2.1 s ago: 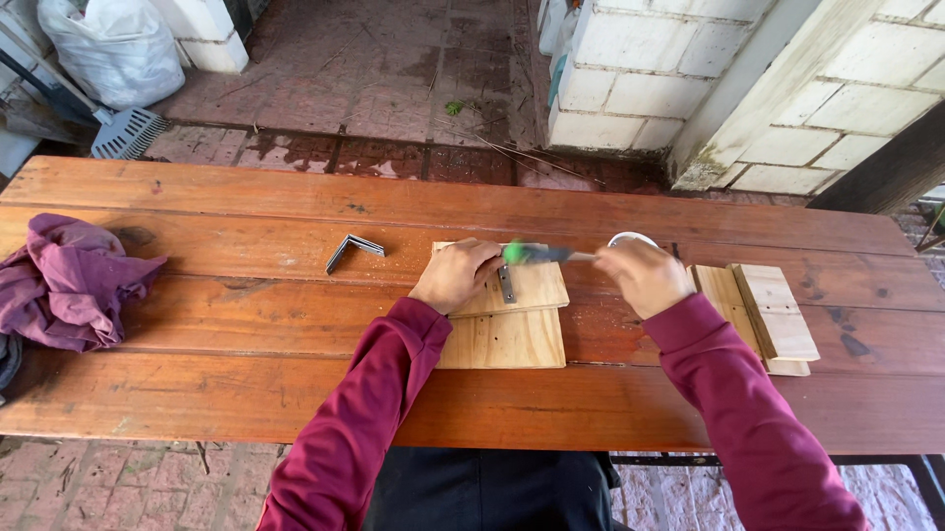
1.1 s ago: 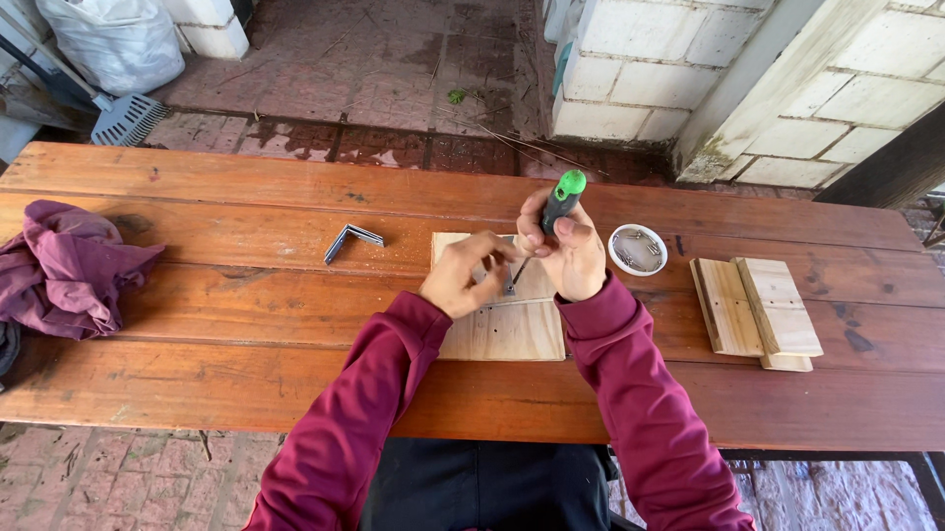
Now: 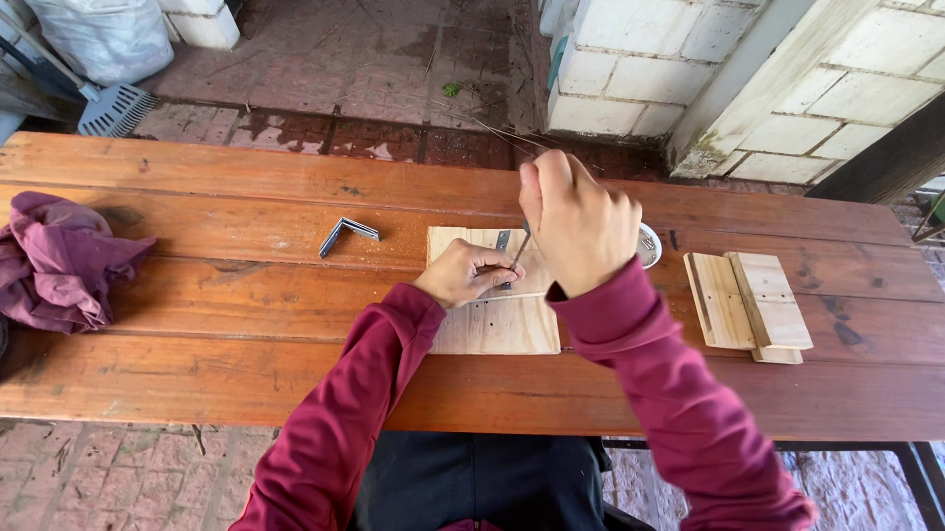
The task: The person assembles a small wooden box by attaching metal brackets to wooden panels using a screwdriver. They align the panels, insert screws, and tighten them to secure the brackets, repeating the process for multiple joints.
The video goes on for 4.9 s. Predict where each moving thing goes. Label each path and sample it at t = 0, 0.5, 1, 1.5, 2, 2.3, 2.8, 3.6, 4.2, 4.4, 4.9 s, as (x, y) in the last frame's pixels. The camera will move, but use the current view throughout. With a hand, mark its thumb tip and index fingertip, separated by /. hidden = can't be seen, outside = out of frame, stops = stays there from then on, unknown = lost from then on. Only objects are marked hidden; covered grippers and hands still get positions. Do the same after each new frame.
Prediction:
green and black screwdriver: (527, 235) (512, 217) (526, 236) (649, 235) (580, 281) (591, 291) stops
left hand: (519, 275)/(522, 278) (518, 275)/(517, 274) (517, 279)/(520, 275) (484, 277)/(484, 257) (486, 300)/(492, 261) (487, 300)/(494, 261) (489, 299)/(495, 260) (491, 257)/(491, 249) (494, 268)/(492, 262) (493, 269)/(492, 262) (496, 260)/(495, 254)
right hand: (536, 164)/(550, 176) (526, 218)/(516, 202) (532, 217)/(549, 197) (657, 255)/(662, 252) (576, 296)/(595, 294) (616, 264)/(626, 267) (627, 245)/(630, 246) (519, 258)/(527, 252) (510, 258)/(512, 251) stops

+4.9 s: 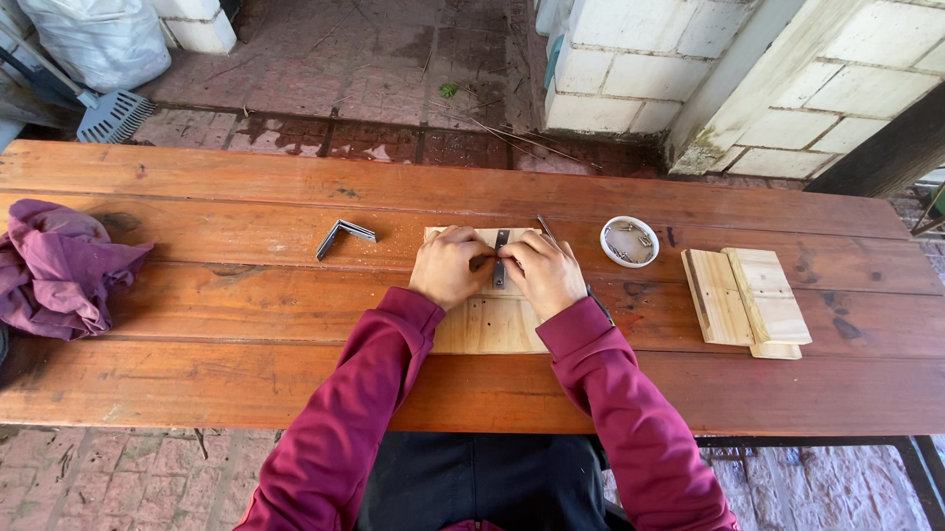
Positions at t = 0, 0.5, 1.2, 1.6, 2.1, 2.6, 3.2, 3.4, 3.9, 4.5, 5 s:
green and black screwdriver: (591, 292) (571, 271) (608, 209) (569, 219) (538, 206) (519, 194) stops
right hand: (508, 260)/(505, 254) (553, 273)/(553, 257) (654, 211)/(677, 175) (603, 213)/(608, 173) (558, 183)/(567, 137) (513, 155)/(553, 161) (523, 160)/(532, 136) (524, 159)/(529, 141) (532, 182)/(538, 153) (526, 166)/(536, 143) (498, 143)/(555, 136)

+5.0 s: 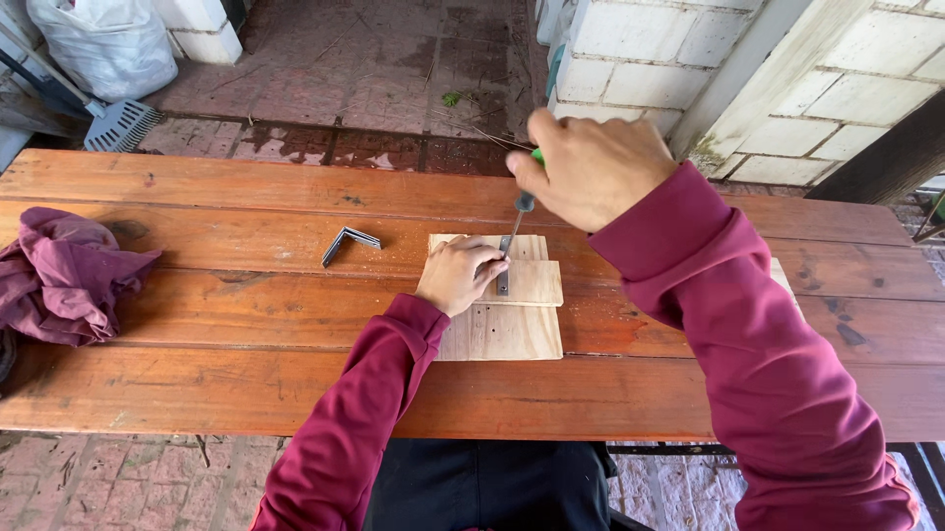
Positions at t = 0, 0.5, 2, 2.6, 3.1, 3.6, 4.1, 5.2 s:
green and black screwdriver: (526, 199) (522, 204) (534, 198) (535, 207) (528, 214) (518, 222) stops
left hand: (506, 263)/(501, 258) (492, 242)/(497, 248) (497, 256)/(503, 248) stops
right hand: (506, 151)/(562, 144) (476, 179)/(544, 166) (549, 195)/(547, 168) (536, 195)/(547, 171) (531, 197)/(540, 186) (512, 204)/(524, 186) (515, 191)/(517, 167) (514, 195)/(516, 174)

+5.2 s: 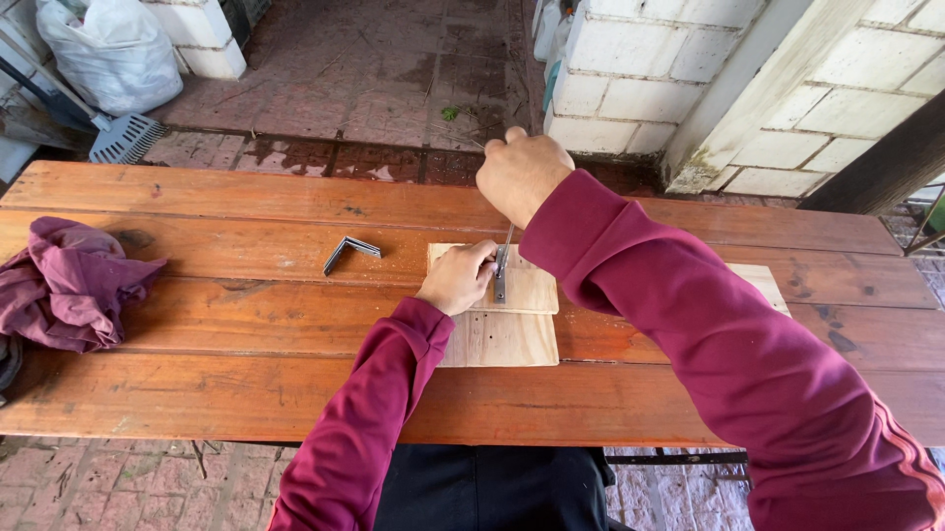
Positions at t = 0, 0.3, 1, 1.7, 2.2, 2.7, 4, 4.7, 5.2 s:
green and black screwdriver: (509, 232) (512, 231) (511, 239) (511, 228) (505, 230) hidden (519, 197) (548, 193) (538, 196)
left hand: (489, 268)/(495, 262) (490, 268)/(495, 261) (490, 268)/(495, 261) (489, 270)/(494, 262) (488, 262)/(495, 262) (484, 264)/(496, 263) (508, 259)/(503, 261) (495, 260)/(510, 257) (497, 267)/(501, 258)
right hand: (508, 206)/(510, 186) (516, 213)/(517, 188) (511, 229)/(516, 206) (499, 214)/(511, 192) (510, 211)/(506, 187) (509, 221)/(516, 208) (502, 207)/(487, 211) (591, 132)/(546, 148) (559, 138)/(536, 177)

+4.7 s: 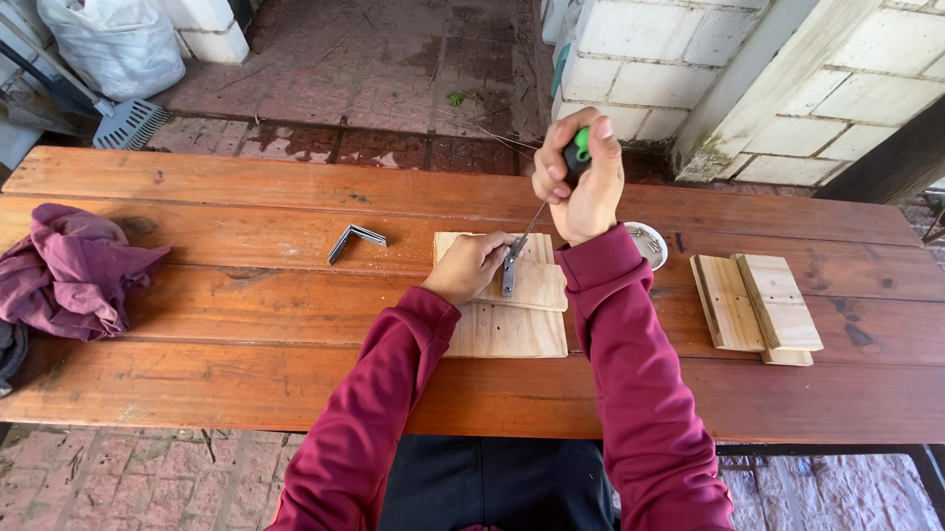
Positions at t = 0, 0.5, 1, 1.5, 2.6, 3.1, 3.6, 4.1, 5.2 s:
green and black screwdriver: (561, 181) (549, 185) (555, 164) (531, 191) (523, 214) (524, 215) (530, 218) (622, 228) (578, 223)
left hand: (504, 250)/(518, 247) (505, 257)/(509, 248) (503, 259)/(503, 251) (501, 259)/(502, 250) (500, 262)/(504, 255) (494, 262)/(495, 259) (494, 260)/(497, 260) (500, 260)/(514, 243) (505, 263)/(512, 258)
right hand: (608, 117)/(559, 134) (574, 123)/(548, 165) (547, 131)/(530, 144) (522, 161)/(520, 138) (529, 203)/(528, 202) (524, 196)/(536, 177) (513, 212)/(544, 183) (619, 233)/(626, 228) (587, 228)/(587, 219)

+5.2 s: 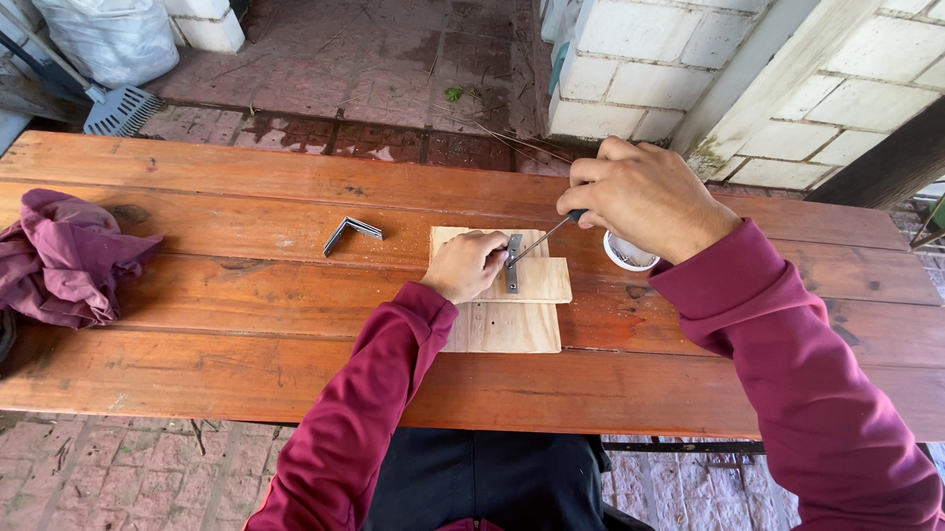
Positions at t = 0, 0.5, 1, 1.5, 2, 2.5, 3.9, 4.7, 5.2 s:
green and black screwdriver: (573, 217) (532, 204) (537, 212) (521, 222) (525, 223) (521, 232) hidden (538, 201) (526, 210)
left hand: (500, 257)/(506, 252) (500, 259)/(504, 254) (501, 256)/(505, 251) (499, 258)/(504, 253) (501, 257)/(506, 252) (499, 257)/(504, 252) (501, 258)/(506, 241) (529, 221)/(536, 238) (491, 241)/(502, 204)
right hand: (582, 222)/(582, 213) (534, 205)/(529, 213) (552, 211)/(554, 200) (524, 215)/(532, 197) (542, 230)/(538, 213) (538, 196)/(538, 201) (542, 219)/(537, 227) (524, 154)/(500, 145) (514, 152)/(506, 160)

